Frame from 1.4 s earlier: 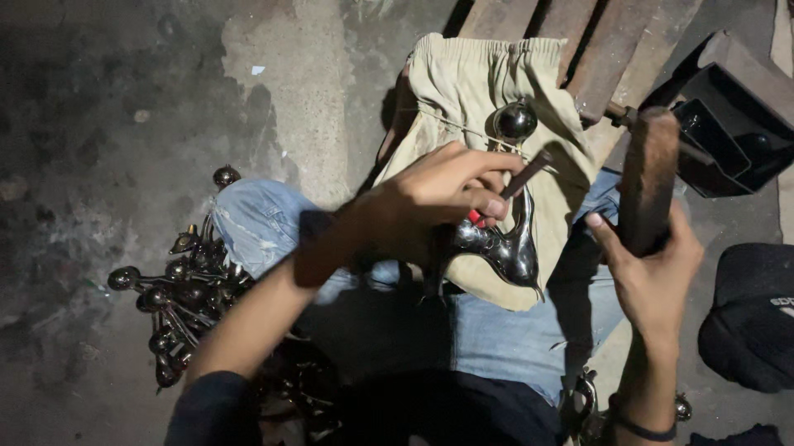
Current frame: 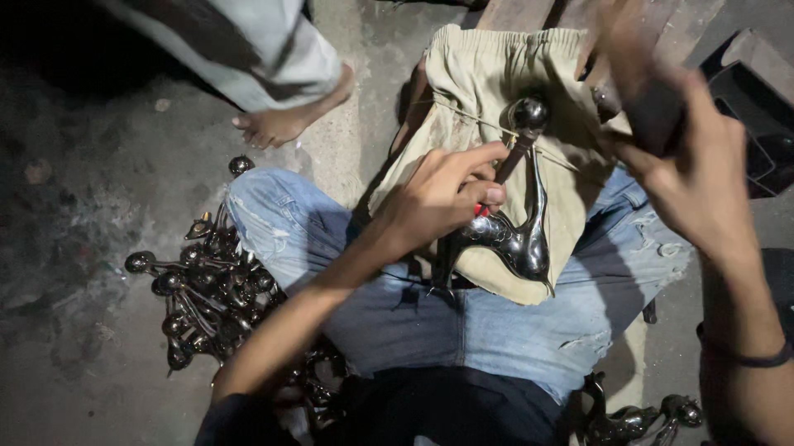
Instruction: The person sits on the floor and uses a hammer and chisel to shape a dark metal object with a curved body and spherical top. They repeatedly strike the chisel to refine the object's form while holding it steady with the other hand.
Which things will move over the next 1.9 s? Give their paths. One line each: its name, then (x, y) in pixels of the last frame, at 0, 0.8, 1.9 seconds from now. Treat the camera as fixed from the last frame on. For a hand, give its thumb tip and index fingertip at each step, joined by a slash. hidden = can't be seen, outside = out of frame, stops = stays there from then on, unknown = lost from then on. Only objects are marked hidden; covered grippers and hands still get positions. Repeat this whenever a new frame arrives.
metal chisel with red band: (506, 171) (487, 182) (388, 210)
wooden striking block: (641, 81) (554, 148) outside
left hand: (498, 195)/(504, 152) (490, 196)/(479, 183) (404, 215)/(396, 207)
right hand: (617, 156)/(644, 75) (615, 179)/(587, 104) (724, 325)/(756, 286)

